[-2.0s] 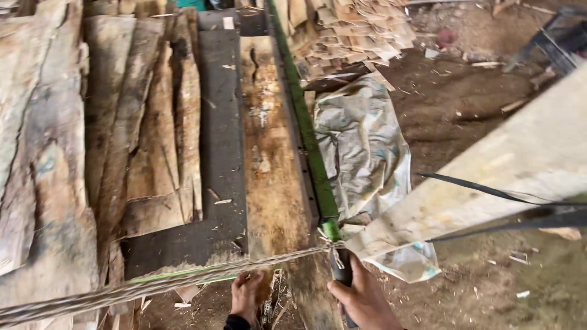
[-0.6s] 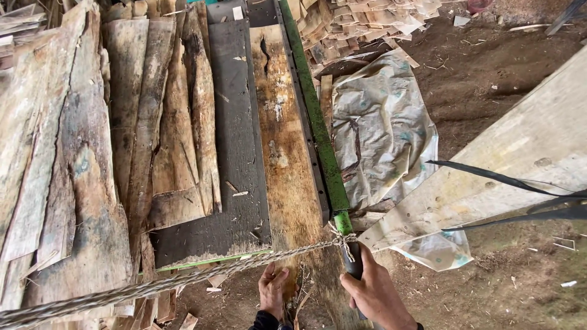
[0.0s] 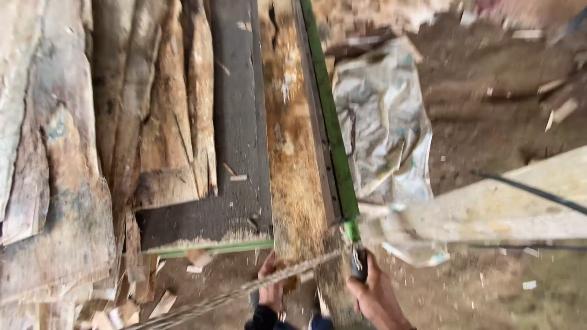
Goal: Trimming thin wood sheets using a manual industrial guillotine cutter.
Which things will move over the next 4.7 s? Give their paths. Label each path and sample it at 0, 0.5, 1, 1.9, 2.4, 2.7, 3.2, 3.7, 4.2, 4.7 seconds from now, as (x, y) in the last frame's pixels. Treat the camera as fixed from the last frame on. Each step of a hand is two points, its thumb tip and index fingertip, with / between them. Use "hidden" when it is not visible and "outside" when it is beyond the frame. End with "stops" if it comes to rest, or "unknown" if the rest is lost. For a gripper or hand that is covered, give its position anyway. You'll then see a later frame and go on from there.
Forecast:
long mottled brown wood sheet: (293, 142) (296, 145) (290, 133) (294, 109) (285, 100) (280, 111) (270, 133) (275, 132) (274, 131) (270, 118)
green guillotine blade lever with black handle: (334, 128) (329, 135) (331, 138) (336, 138) (325, 125) (322, 124) (327, 125) (327, 134) (326, 129) (326, 129)
left hand: (278, 265)/(275, 250) (281, 263)/(279, 253) (286, 227)/(277, 214) (283, 191)/(277, 179) (281, 193)/(273, 180) (275, 193)/(269, 183) (282, 239)/(257, 225) (274, 233)/(256, 217) (310, 232)/(281, 210) (285, 207)/(281, 195)
right hand: (348, 275)/(357, 247) (345, 279)/(356, 257) (347, 286)/(357, 263) (351, 285)/(366, 267) (347, 277)/(360, 255) (349, 273)/(359, 251) (353, 280)/(358, 256) (348, 282)/(358, 258) (349, 283)/(349, 265) (345, 279)/(355, 256)

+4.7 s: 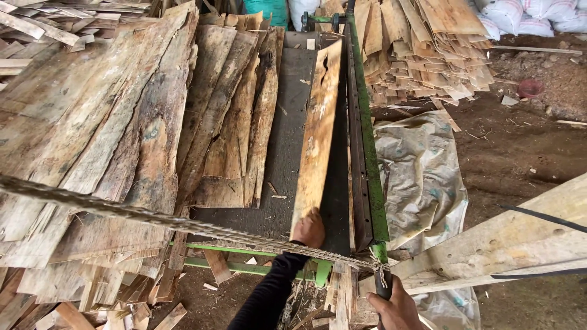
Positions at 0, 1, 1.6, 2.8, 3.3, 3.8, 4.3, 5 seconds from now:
long mottled brown wood sheet: (317, 138) (337, 182) (336, 178) (341, 171) (339, 159) (332, 155) (336, 152) (324, 160)
green guillotine blade lever with black handle: (369, 154) (356, 142) (345, 145) (345, 152) (341, 147) (328, 149) (338, 144) (353, 150)
left hand: (316, 221)/(314, 209) (323, 280)/(314, 262) (327, 269)/(318, 252) (326, 253)/(328, 244) (324, 239)/(329, 229) (329, 236)/(326, 222) (335, 233)/(329, 218) (316, 237)/(312, 229)
right hand: (368, 298)/(380, 279) (383, 283)/(396, 265) (376, 287)/(388, 273) (377, 293)/(388, 279) (377, 295)/(389, 281) (366, 287)/(377, 277) (374, 280)/(389, 272) (370, 287)/(384, 279)

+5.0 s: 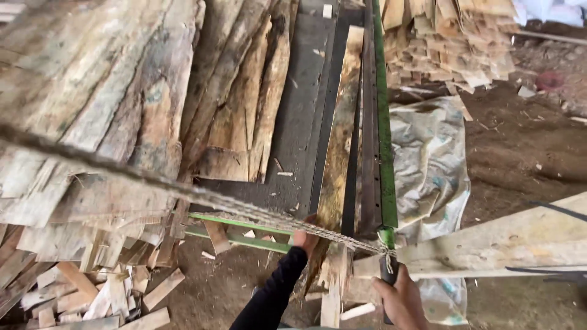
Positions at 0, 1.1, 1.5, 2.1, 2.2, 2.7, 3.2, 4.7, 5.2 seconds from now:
long mottled brown wood sheet: (339, 147) (339, 154) (352, 148) (331, 151) (314, 150) (194, 178) (195, 167) (212, 194) (218, 196)
green guillotine blade lever with black handle: (383, 138) (392, 141) (405, 144) (405, 144) (405, 144) (405, 144) (401, 141) (315, 178) (315, 178)
left hand: (323, 223)/(319, 214) (314, 246)/(312, 236) (334, 235)/(335, 224) (325, 194)/(324, 189) (315, 186)/(318, 185) (269, 203)/(265, 193) (280, 187)/(281, 188) (262, 216)/(256, 211) (260, 226)/(255, 218)
right hand: (375, 278)/(389, 272) (384, 276)/(393, 273) (353, 277)/(351, 265) (340, 289)/(340, 271) (354, 284)/(352, 268) (422, 269)/(409, 266) (403, 275)/(413, 259) unknown

